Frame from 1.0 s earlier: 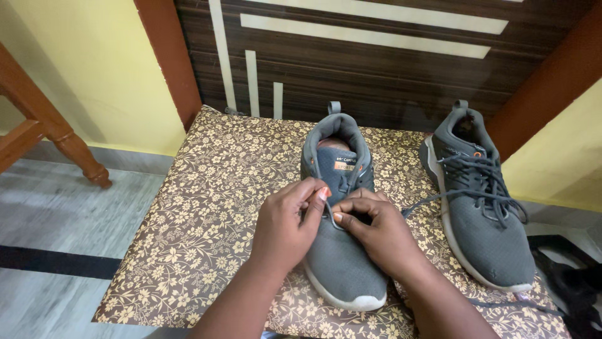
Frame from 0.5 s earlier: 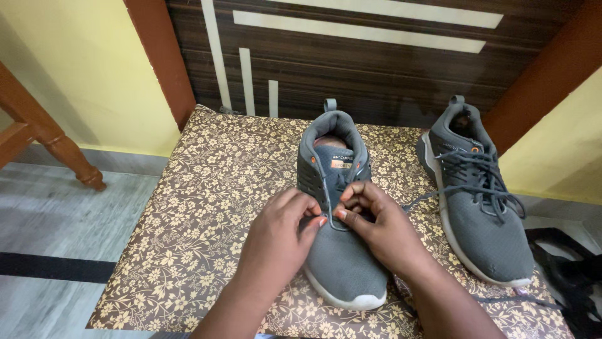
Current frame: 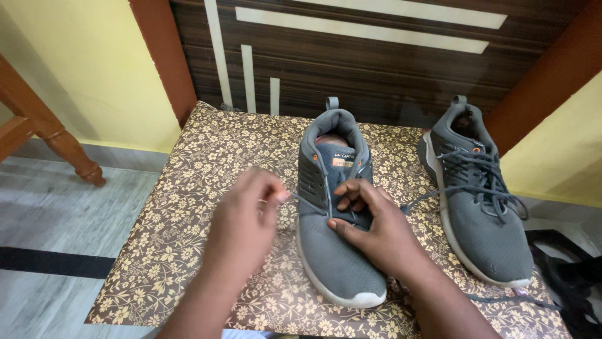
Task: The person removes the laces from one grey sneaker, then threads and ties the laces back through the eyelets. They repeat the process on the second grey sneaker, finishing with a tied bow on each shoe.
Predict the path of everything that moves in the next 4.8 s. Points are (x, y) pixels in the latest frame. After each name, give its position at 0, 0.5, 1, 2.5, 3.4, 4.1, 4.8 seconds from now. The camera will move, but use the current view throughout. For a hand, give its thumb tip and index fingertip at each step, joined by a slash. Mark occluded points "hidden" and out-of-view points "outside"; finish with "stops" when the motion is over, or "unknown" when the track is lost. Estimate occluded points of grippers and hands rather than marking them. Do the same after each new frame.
grey shoelace: (310, 204) (296, 212) (313, 213) (370, 214) (344, 212) (353, 217) (352, 215)
left hand: (285, 193)/(279, 194) (268, 187)/(250, 165) (303, 214)/(296, 206) (298, 208)/(296, 215) (219, 175)/(209, 159) (320, 223)/(313, 212) (325, 223)/(318, 214)
right hand: (330, 228)/(338, 196) (330, 231)/(337, 199) (361, 200)/(344, 192) (394, 230)/(396, 194) (347, 246)/(346, 197) (383, 228)/(381, 212) (383, 220)/(385, 215)

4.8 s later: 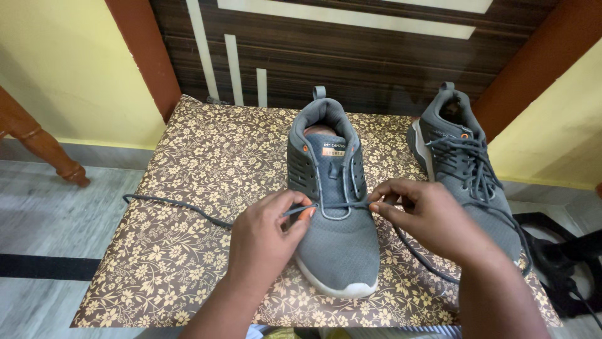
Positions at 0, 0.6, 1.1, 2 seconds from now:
grey shoelace: (339, 205) (381, 208) (383, 204) (363, 199)
left hand: (311, 214)/(304, 205) (344, 241)/(343, 204) (337, 236)/(337, 214) (314, 179)/(323, 181)
right hand: (370, 209)/(372, 204) (409, 226)/(405, 204) (578, 182)/(575, 160) (430, 184)/(418, 175)

